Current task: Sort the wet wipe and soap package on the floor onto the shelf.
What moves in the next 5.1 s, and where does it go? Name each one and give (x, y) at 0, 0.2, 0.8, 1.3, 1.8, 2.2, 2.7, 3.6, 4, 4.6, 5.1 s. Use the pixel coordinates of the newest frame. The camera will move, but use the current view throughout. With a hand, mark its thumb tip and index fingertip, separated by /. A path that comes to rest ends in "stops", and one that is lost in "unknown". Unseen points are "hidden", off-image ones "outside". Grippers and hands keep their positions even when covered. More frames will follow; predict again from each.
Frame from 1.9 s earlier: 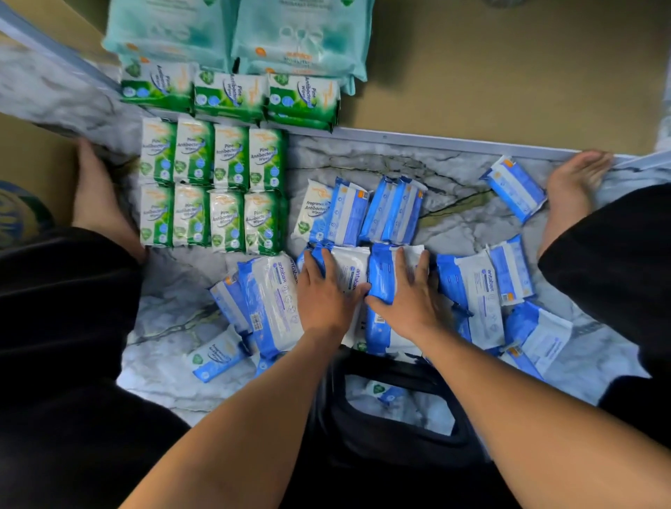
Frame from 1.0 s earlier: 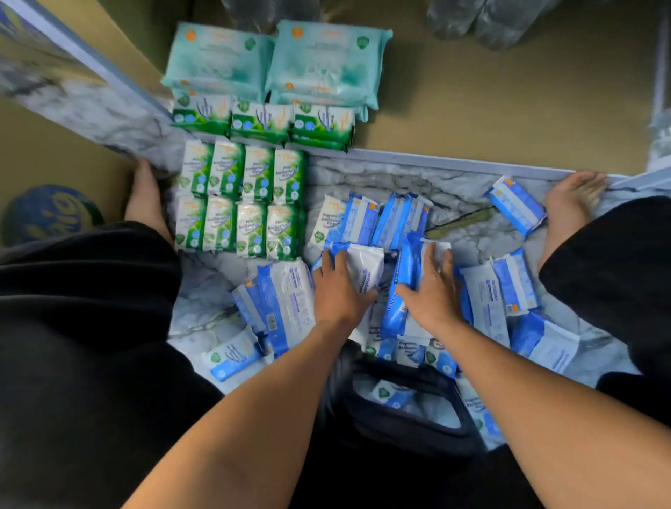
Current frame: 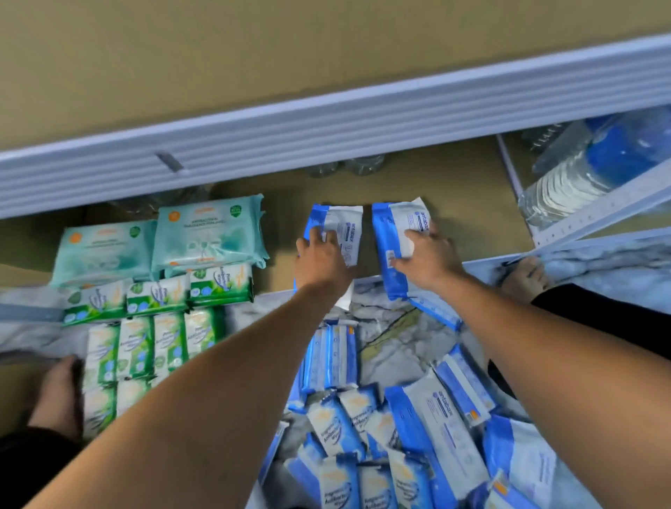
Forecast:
large blue Antabax wipes pack: (331, 250) (333, 249) (332, 241) (339, 243) (331, 247) (325, 249) (339, 253) (342, 225) (357, 226) stops
large blue Antabax wipes pack: (403, 247) (402, 245) (402, 227) (406, 231) (438, 235) (446, 237) (434, 248) (451, 224) (457, 214) stops
left hand: (360, 266)/(330, 231) (356, 267)/(330, 236) (356, 268)/(330, 228) (352, 266)/(332, 230) (323, 251)/(326, 248) (302, 252)/(302, 219) (351, 265)/(324, 242) (326, 255)/(336, 223) (326, 249)/(357, 222) (325, 284)/(332, 247) (124, 499)/(118, 451)
right hand: (392, 257)/(409, 231) (378, 259)/(409, 233) (386, 263)/(410, 223) (402, 251)/(415, 217) (454, 226)/(459, 230) (446, 270)/(460, 237) (445, 266)/(436, 235) (445, 247)/(451, 215) (443, 234)/(455, 207) (415, 287)/(424, 249) (233, 448)/(239, 401)

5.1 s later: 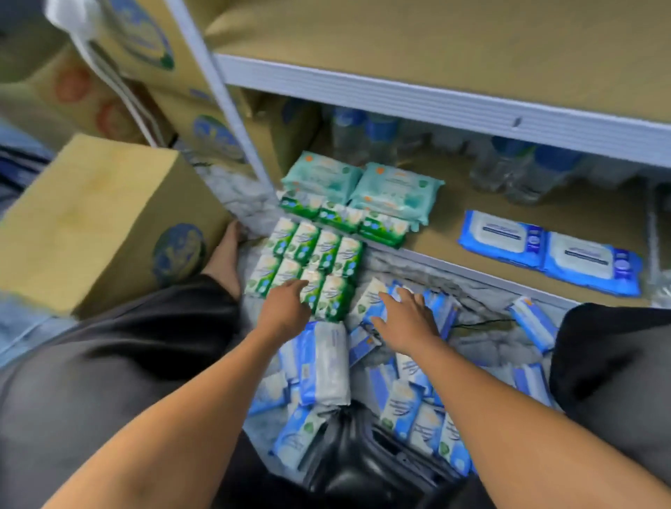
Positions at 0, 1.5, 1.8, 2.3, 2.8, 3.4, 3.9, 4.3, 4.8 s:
large blue Antabax wipes pack: (324, 363) (365, 349) (426, 323) (485, 344) (466, 356) (456, 374) (463, 369) (481, 359) (456, 376)
small blue and white wipes pack: hidden (308, 334) (351, 295) (422, 288) (457, 295) stops
small blue and white wipes pack: hidden hidden hidden hidden (295, 344) (293, 345) (343, 337) (420, 302) (420, 302)
left hand: (303, 307)/(303, 283) (311, 349)/(287, 331) (363, 322)/(332, 301) (448, 300)/(408, 281) (354, 324)/(336, 325) (312, 351)/(281, 353) (355, 346)/(331, 340) (394, 307)/(378, 295) (331, 391)/(326, 371)
right hand: (375, 316)/(382, 295) (346, 369)/(366, 317) (404, 349)/(435, 299) (462, 355)/(499, 318) (447, 364)/(474, 334) (436, 386)/(462, 352) (441, 378)/(474, 348) (462, 372)/(498, 340) (443, 385)/(464, 360)

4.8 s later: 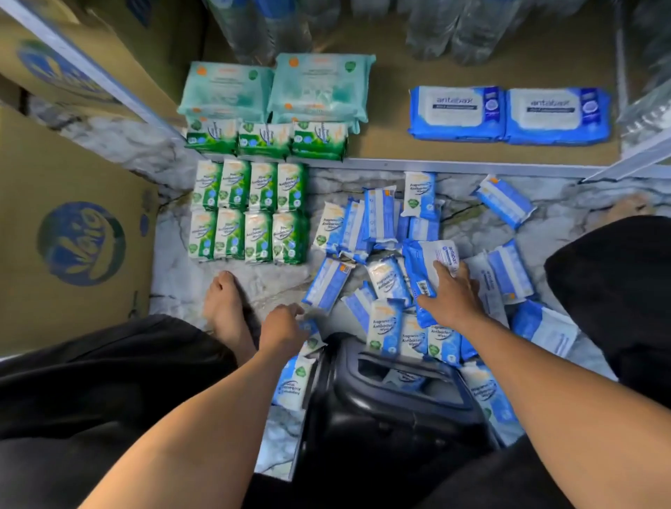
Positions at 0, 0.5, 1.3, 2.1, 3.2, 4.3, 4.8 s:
large blue Antabax wipes pack: (433, 278) (429, 274) (427, 272) (428, 273) (620, 238) (549, 325) (551, 329)
large blue Antabax wipes pack: (483, 294) (483, 294) (483, 294) (483, 294) (483, 294) (495, 283) (482, 293)
small blue and white wipes pack: (308, 338) (311, 331) (352, 262) stops
small blue and white wipes pack: (294, 382) (294, 382) (294, 382) (301, 365) (464, 240) (437, 218) (437, 218)
left hand: (311, 332)/(301, 314) (320, 340)/(304, 317) (333, 267)/(316, 264) (313, 372)/(292, 351) (479, 236)/(462, 191) (523, 302)/(468, 262) (498, 322)/(473, 263)
right hand: (420, 294)/(438, 261) (416, 296)/(430, 263) (414, 294)/(430, 264) (410, 299)/(429, 265) (570, 285)/(635, 232) (515, 340)/(559, 316) (525, 340)/(561, 322)

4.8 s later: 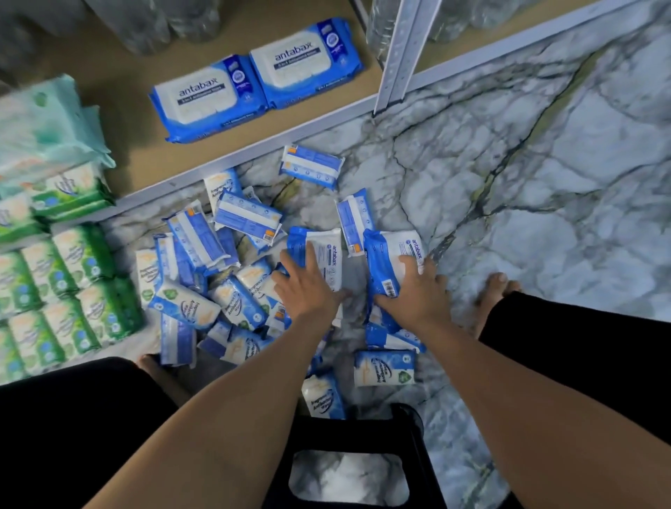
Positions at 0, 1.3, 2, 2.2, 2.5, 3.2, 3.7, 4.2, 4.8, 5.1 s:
large blue Antabax wipes pack: (396, 273) (399, 278) (382, 281) (381, 281) (374, 248) (302, 48) stops
large blue Antabax wipes pack: (316, 273) (286, 277) (288, 278) (289, 278) (274, 270) (180, 83) (198, 82) (193, 89) stops
large blue Antabax wipes pack: (388, 323) (388, 323) (388, 323) (388, 323) (388, 323) (388, 323) (388, 323) (388, 323) (393, 290) (392, 283)
left hand: (352, 289)/(304, 244) (302, 301)/(266, 270) (304, 308)/(277, 258) (303, 306)/(271, 255) (282, 303)/(255, 247) (189, 120)/(151, 51) (200, 100)/(182, 44) (242, 183)/(232, 147) (303, 329)/(272, 283) (305, 313)/(273, 270)
right hand: (377, 296)/(403, 260) (413, 296)/(432, 293) (376, 320)/(381, 248) (377, 316)/(375, 250) (370, 281)/(374, 217) (303, 88)/(292, 11) (311, 83)/(289, 14) (355, 167)/(350, 130) (372, 296)/(408, 263) (360, 288)/(406, 268)

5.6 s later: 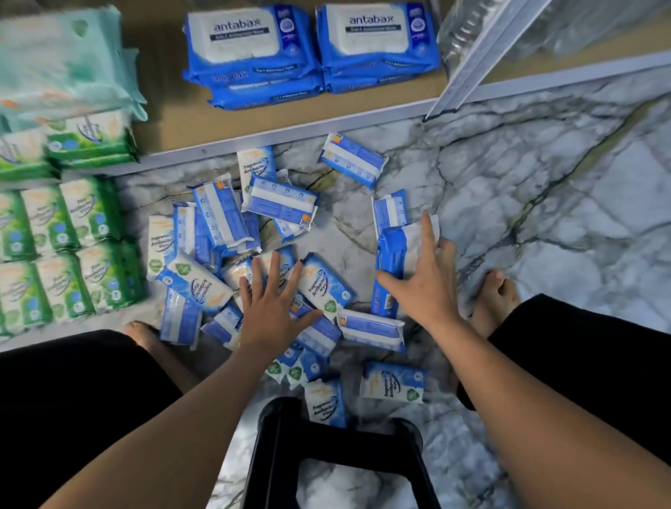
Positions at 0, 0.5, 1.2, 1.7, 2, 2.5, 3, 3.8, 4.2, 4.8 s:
large blue Antabax wipes pack: (405, 265) (385, 225) (377, 223) (325, 119) (240, 16) (236, 20) (246, 22) stops
small blue and white wipes pack: (281, 202) (281, 202) (281, 202) (281, 202) (281, 202) (281, 202) (281, 202) (358, 227) (340, 205) (347, 213)
small blue and white wipes pack: (390, 212) (390, 212) (390, 212) (390, 212) (390, 212) (390, 212) (390, 212) (403, 218) (435, 227) (419, 228)
left hand: (321, 310)/(297, 263) (316, 307)/(295, 261) (265, 234)/(228, 186) (252, 215)/(216, 178) (250, 213)/(211, 178) (236, 207)/(214, 177) (265, 197)/(274, 175) (355, 242)/(347, 226) (318, 212)/(317, 199) (333, 230)/(326, 211)
right hand: (377, 273)/(428, 211) (407, 260)/(425, 227) (377, 255)/(367, 192) (337, 168)/(325, 87) (255, 69)/outside (246, 61)/outside (385, 165)/(384, 149) (404, 225)/(416, 208) (445, 234)/(449, 229) (434, 235)/(445, 229)

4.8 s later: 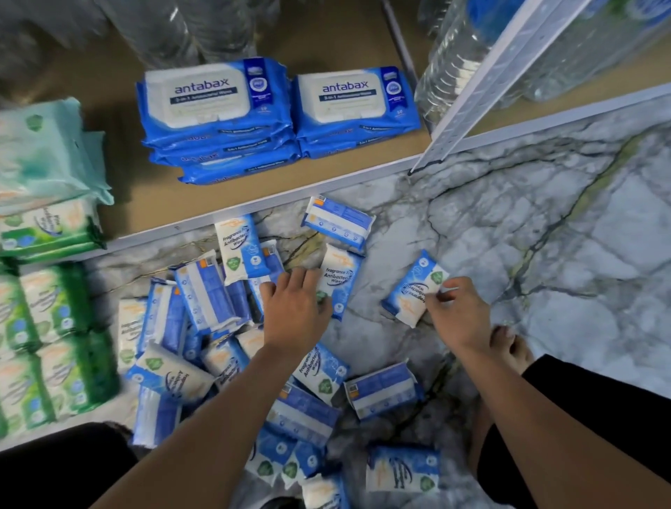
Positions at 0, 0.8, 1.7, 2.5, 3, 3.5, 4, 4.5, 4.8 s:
small blue and white wipes pack: (241, 248) (241, 248) (241, 248) (241, 248) (241, 248) (241, 248) (241, 248) (256, 251) (258, 248)
small blue and white wipes pack: (337, 279) (352, 291) (342, 271) (320, 168) (336, 155) (342, 153) (336, 156) stops
small blue and white wipes pack: (416, 289) (419, 289) (406, 245) (384, 149) (392, 136) (401, 135) stops
small blue and white wipes pack: (339, 222) (339, 222) (339, 222) (339, 222) (339, 222) (339, 222) (333, 231) (351, 278) (390, 282)
small blue and white wipes pack: (268, 273) (268, 273) (268, 273) (268, 273) (268, 273) (268, 273) (256, 272) (256, 295) (258, 302)
left hand: (322, 299)/(314, 278) (340, 304)/(338, 274) (337, 292)/(337, 254) (309, 188)/(303, 170) (304, 181)/(320, 154) (324, 184)/(337, 152) (286, 303)/(286, 284) (285, 328)/(287, 309) (287, 324)/(289, 306)
right hand: (432, 296)/(443, 288) (432, 311)/(419, 275) (413, 271)/(417, 235) (376, 179)/(383, 138) (388, 180)/(393, 125) (388, 198)/(380, 138) (343, 274)/(341, 248) (355, 289)/(360, 276) (415, 290)/(417, 279)

